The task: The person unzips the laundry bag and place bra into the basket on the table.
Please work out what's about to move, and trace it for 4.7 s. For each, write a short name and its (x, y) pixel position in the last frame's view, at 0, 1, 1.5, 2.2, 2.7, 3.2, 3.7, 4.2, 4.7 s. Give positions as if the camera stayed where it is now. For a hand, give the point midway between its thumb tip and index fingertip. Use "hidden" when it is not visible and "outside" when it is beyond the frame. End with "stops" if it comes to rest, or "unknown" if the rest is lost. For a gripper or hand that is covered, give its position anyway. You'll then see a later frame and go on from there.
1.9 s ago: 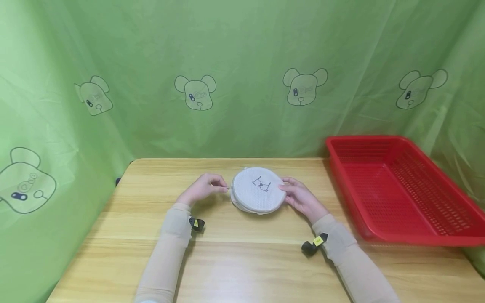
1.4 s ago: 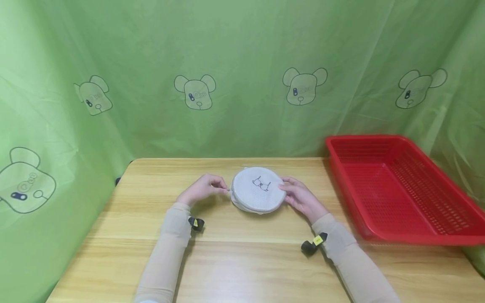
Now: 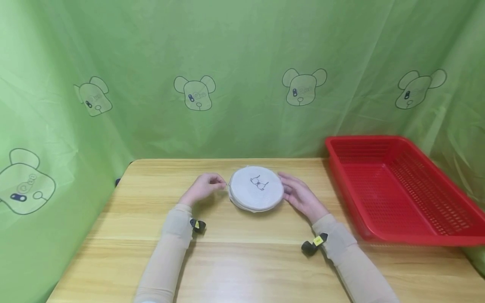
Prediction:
right hand: (291, 176) (286, 179) (285, 180) (284, 185) (286, 186) (287, 186) stops

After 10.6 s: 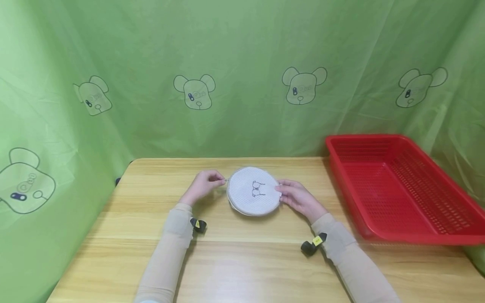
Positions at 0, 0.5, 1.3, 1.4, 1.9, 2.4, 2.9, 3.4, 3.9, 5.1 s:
left hand: (238, 181) (238, 183) (238, 185) (238, 185) (239, 185) (239, 187) (238, 189) (238, 191) (239, 195) (239, 196)

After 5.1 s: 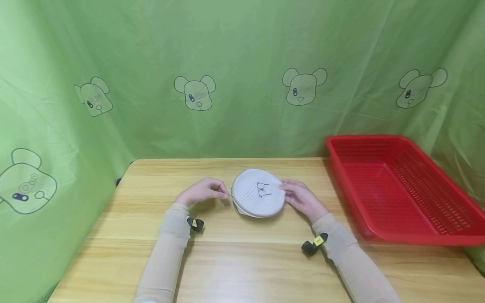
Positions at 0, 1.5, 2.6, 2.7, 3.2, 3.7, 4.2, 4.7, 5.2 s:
round white mesh laundry bag: (258, 193) (254, 186) (252, 186) (252, 186) (252, 189) (253, 192) (255, 194) stops
left hand: (239, 196) (236, 184) (236, 180) (236, 181) (237, 182) (239, 183) (241, 184) stops

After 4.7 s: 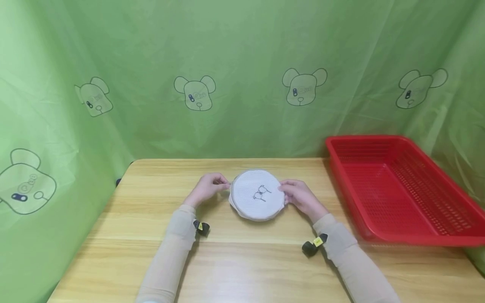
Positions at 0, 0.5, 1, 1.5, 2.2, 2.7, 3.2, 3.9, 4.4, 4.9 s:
left hand: (241, 185) (241, 186) (241, 190) (241, 193) (241, 196) (241, 194) (239, 189) (238, 183) stops

